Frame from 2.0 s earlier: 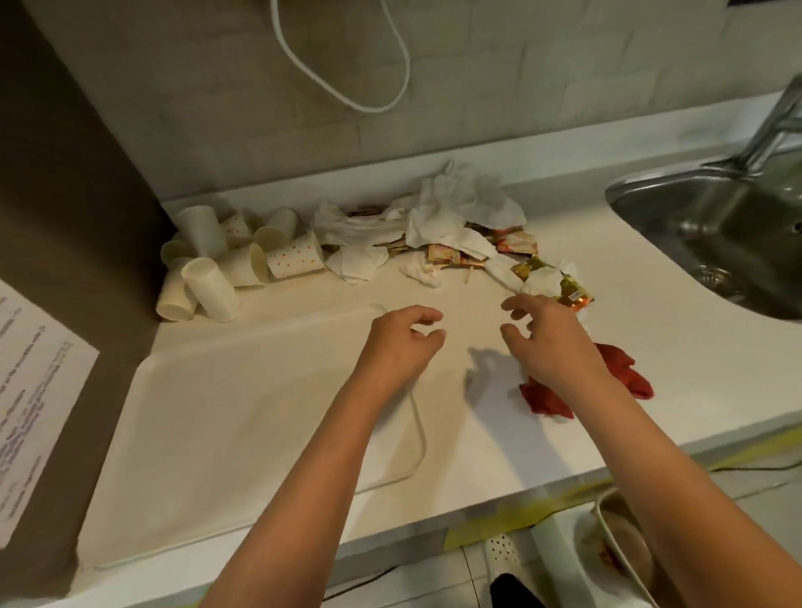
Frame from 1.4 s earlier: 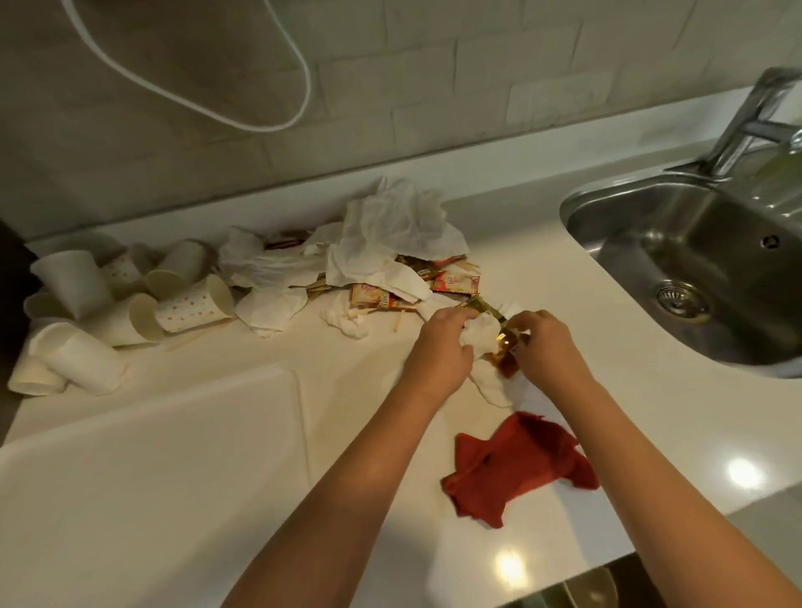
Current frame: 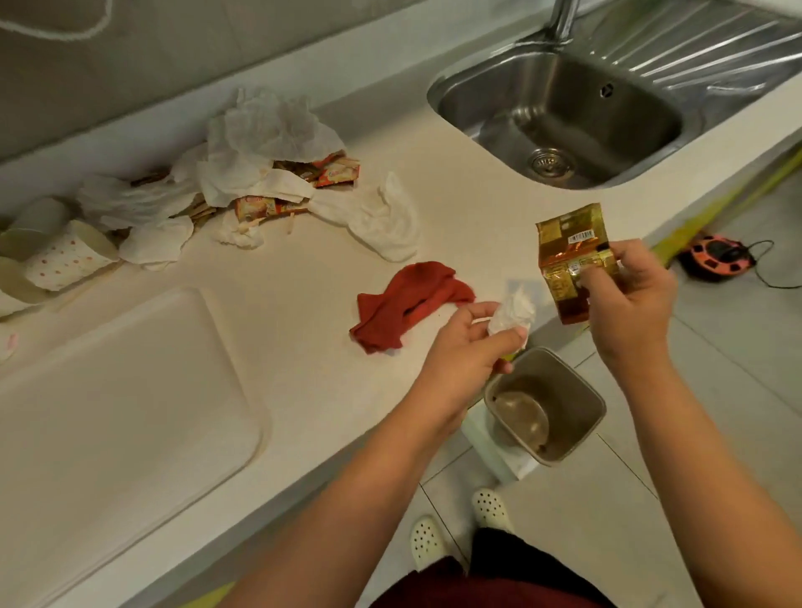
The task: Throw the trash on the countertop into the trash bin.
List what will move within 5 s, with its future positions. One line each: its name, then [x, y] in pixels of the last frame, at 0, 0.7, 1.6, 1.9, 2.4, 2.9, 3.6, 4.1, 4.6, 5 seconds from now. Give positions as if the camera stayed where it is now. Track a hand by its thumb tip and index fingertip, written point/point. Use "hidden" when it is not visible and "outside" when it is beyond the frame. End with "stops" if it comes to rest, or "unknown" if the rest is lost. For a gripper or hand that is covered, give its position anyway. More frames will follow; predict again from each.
gold foil sachet: [574, 261] [592, 430] [529, 428] [529, 428] [529, 428] [529, 428] [529, 428] [529, 428] hidden hidden
small crumpled white tissue: [511, 315] [559, 405] hidden hidden hidden hidden hidden hidden hidden hidden
long crumpled white tissue: [380, 222] [380, 222] [380, 222] [380, 222] [374, 224] [366, 221] [433, 153] [674, 249] [597, 392] [565, 399]
white paper napkin: [254, 182] [254, 182] [254, 182] [254, 182] [270, 195] [263, 189] [351, 197] [575, 274] [551, 385] [539, 384]
left hand: [528, 342]/[516, 319] [561, 419]/[539, 405] [562, 306]/[565, 294] [397, 254]/[395, 243] [284, 218]/[295, 193] [287, 181]/[292, 179] [322, 152]/[315, 135] [570, 252]/[573, 235] [551, 387]/[547, 379] [546, 415]/[523, 397]
right hand: [593, 264]/[589, 260] [604, 417]/[601, 411] [589, 247]/[582, 234] [473, 229]/[460, 219] [378, 246]/[361, 221] [392, 220]/[374, 224] [458, 148]/[445, 154] [686, 248]/[684, 235] [604, 385]/[594, 376] [567, 392]/[565, 382]

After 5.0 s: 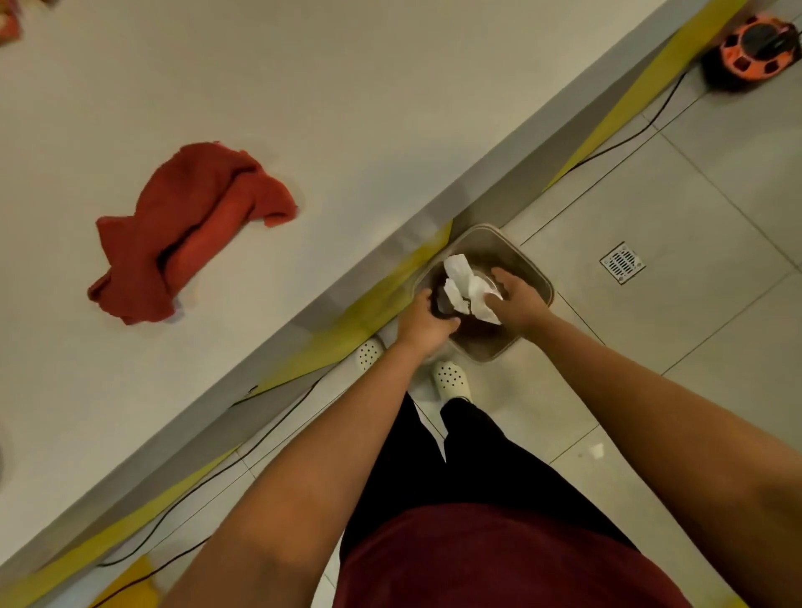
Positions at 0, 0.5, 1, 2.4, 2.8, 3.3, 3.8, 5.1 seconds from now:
long crumpled white tissue: [484, 301] [471, 336] [471, 336] [471, 336] [471, 336] [471, 336] hidden hidden
white paper napkin: [457, 282] [438, 307] [405, 348] [405, 348] [405, 348] [405, 348] hidden hidden
Coffee-mate creamer sachet: outside outside outside outside outside [212, 93] [461, 302] [337, 345]
Coffee-mate creamer sachet: outside outside outside [110, 16] outside outside [535, 285] [353, 337]
left hand: [457, 325]/[435, 301] [475, 317]/[476, 301] [232, 63]/[236, 16] outside outside [213, 134]/[196, 91] [464, 325]/[455, 305] outside
right hand: [486, 292]/[489, 275] [510, 296]/[504, 276] outside [115, 42]/outside [55, 7]/outside outside [524, 307]/[537, 270] [42, 16]/outside

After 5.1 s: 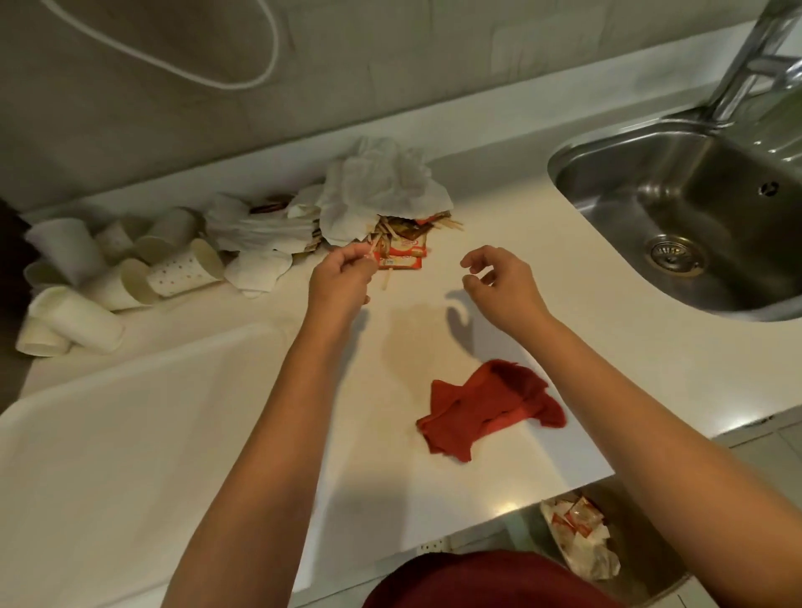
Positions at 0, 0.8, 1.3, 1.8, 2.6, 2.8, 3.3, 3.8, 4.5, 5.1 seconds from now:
large wrinkled white tissue: [367, 186] [350, 176] [314, 153] [381, 218] [679, 542] [634, 587] [573, 539] [580, 527] stops
large white tissue: [417, 194] [390, 180] [376, 156] [495, 187] outside [730, 564] [640, 508] [634, 528] hidden hidden
left hand: [372, 259]/[373, 245] [321, 187]/[319, 171] [273, 160]/[284, 150] [332, 205]/[341, 187] [677, 518]/[706, 520] [639, 552]/[649, 544] [585, 524]/[588, 518] [616, 542]/[615, 533] [672, 382]/[684, 364] [398, 254]/[400, 239]
right hand: [467, 275]/[460, 265] [394, 201]/[405, 161] [409, 146]/[413, 147] [541, 158]/[545, 160] outside [752, 564]/[760, 558] [665, 522]/[662, 524] [654, 561]/[647, 553] [705, 363]/[704, 344] [475, 276]/[467, 269]

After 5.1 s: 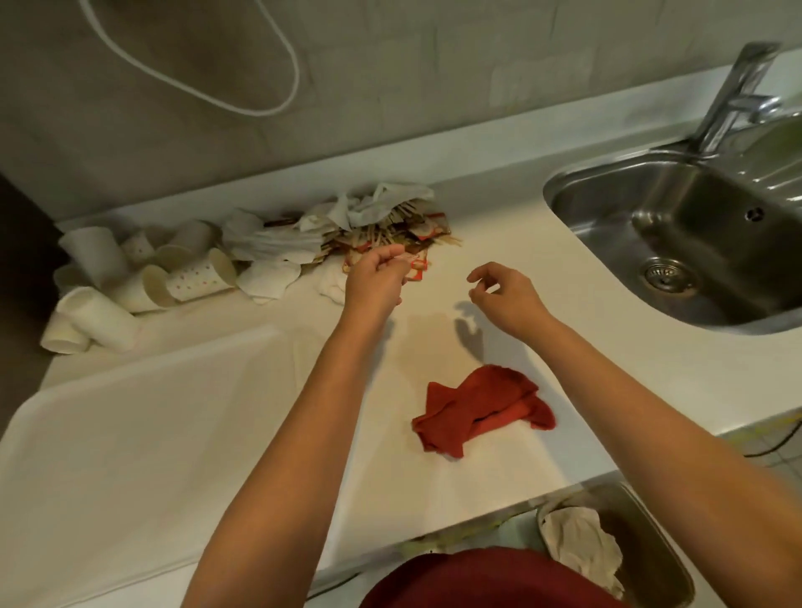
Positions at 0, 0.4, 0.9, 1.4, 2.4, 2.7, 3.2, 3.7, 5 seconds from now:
folded white napkin: [332, 213] [332, 213] [347, 218] [340, 235] [330, 228] [396, 257] [542, 357] [644, 563] hidden
crumpled white napkin: [388, 201] [388, 201] [383, 215] [383, 213] [411, 192] [503, 215] [693, 351] [728, 551] [618, 585]
left hand: [403, 261]/[406, 248] [330, 219]/[331, 209] [342, 203]/[326, 189] [315, 189]/[316, 188] [295, 188]/[293, 175] [361, 231]/[352, 205] [548, 350]/[548, 332] [653, 560]/[682, 547] [705, 558]/[707, 533]
right hand: [475, 285]/[468, 279] [428, 229]/[427, 223] [382, 198]/[384, 182] [362, 211]/[365, 204] [407, 166]/[405, 150] [495, 198]/[495, 176] [714, 357]/[726, 333] [750, 568]/[746, 548] [751, 505]/[752, 486]

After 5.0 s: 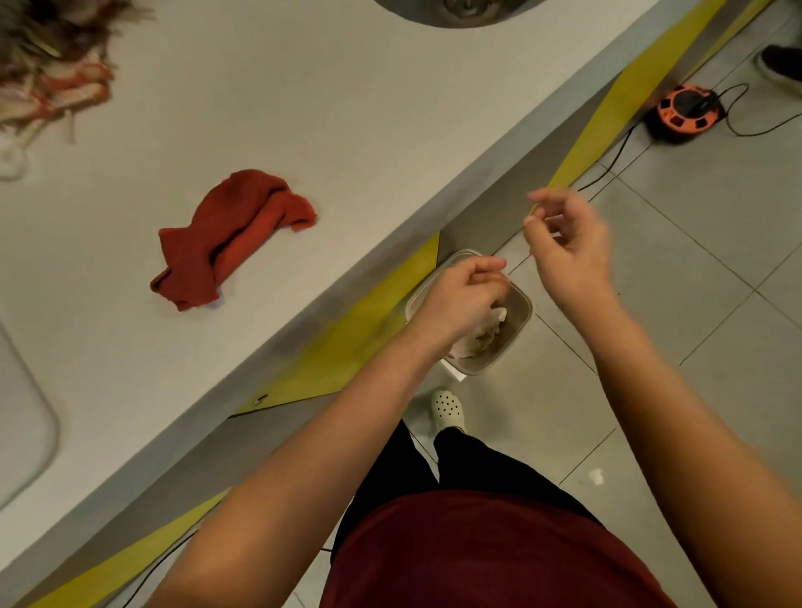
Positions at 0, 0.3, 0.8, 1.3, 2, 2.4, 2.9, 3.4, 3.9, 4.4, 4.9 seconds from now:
bunch of wooden stirrers: outside outside outside outside outside outside outside outside outside [260, 72] [467, 304]
bunch of wooden stirrers: outside outside outside outside outside outside outside outside outside [373, 28] [546, 257]
left hand: [501, 281]/[505, 257] [391, 130]/[392, 91] outside outside outside outside outside outside outside [182, 68]/[199, 50] [457, 320]/[477, 312]
right hand: [528, 211]/[526, 190] [455, 73]/[445, 45] outside outside outside outside outside outside outside outside/[278, 20] [542, 268]/[529, 276]

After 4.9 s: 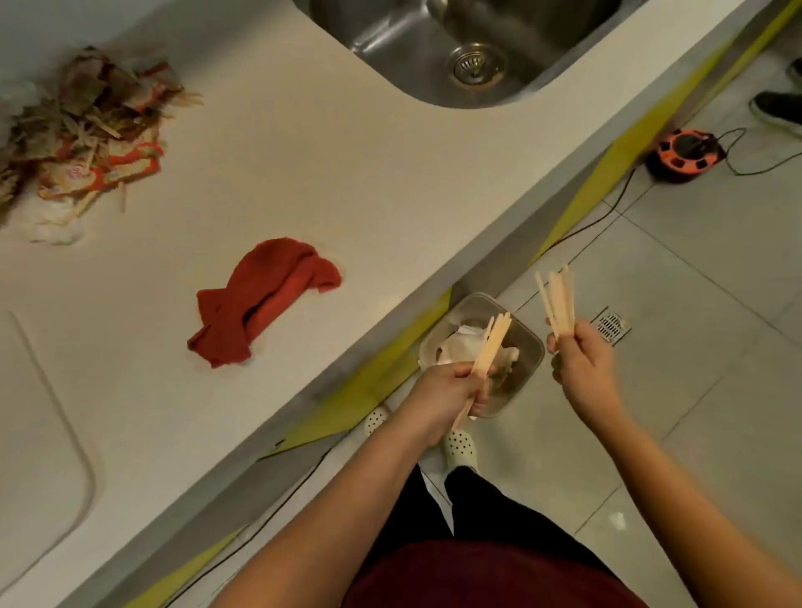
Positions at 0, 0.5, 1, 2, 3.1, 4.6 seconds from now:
bunch of wooden stirrers: [485, 360] [461, 378] [466, 385] [466, 385] hidden hidden
bunch of wooden stirrers: [560, 316] [503, 360] [491, 374] [491, 374] hidden hidden
Coffee-mate creamer sachet: [155, 85] [155, 85] [155, 85] [155, 85] [176, 100] [110, 66]
left hand: [480, 382]/[498, 374] [481, 368]/[465, 368] [495, 361]/[500, 349] [71, 149]/[61, 129] [110, 106]/[98, 90] outside/[24, 67]
right hand: [559, 335]/[547, 343] [514, 365]/[515, 350] [512, 355]/[507, 344] [215, 136]/[208, 136] [156, 118]/[176, 93] [105, 50]/[101, 33]

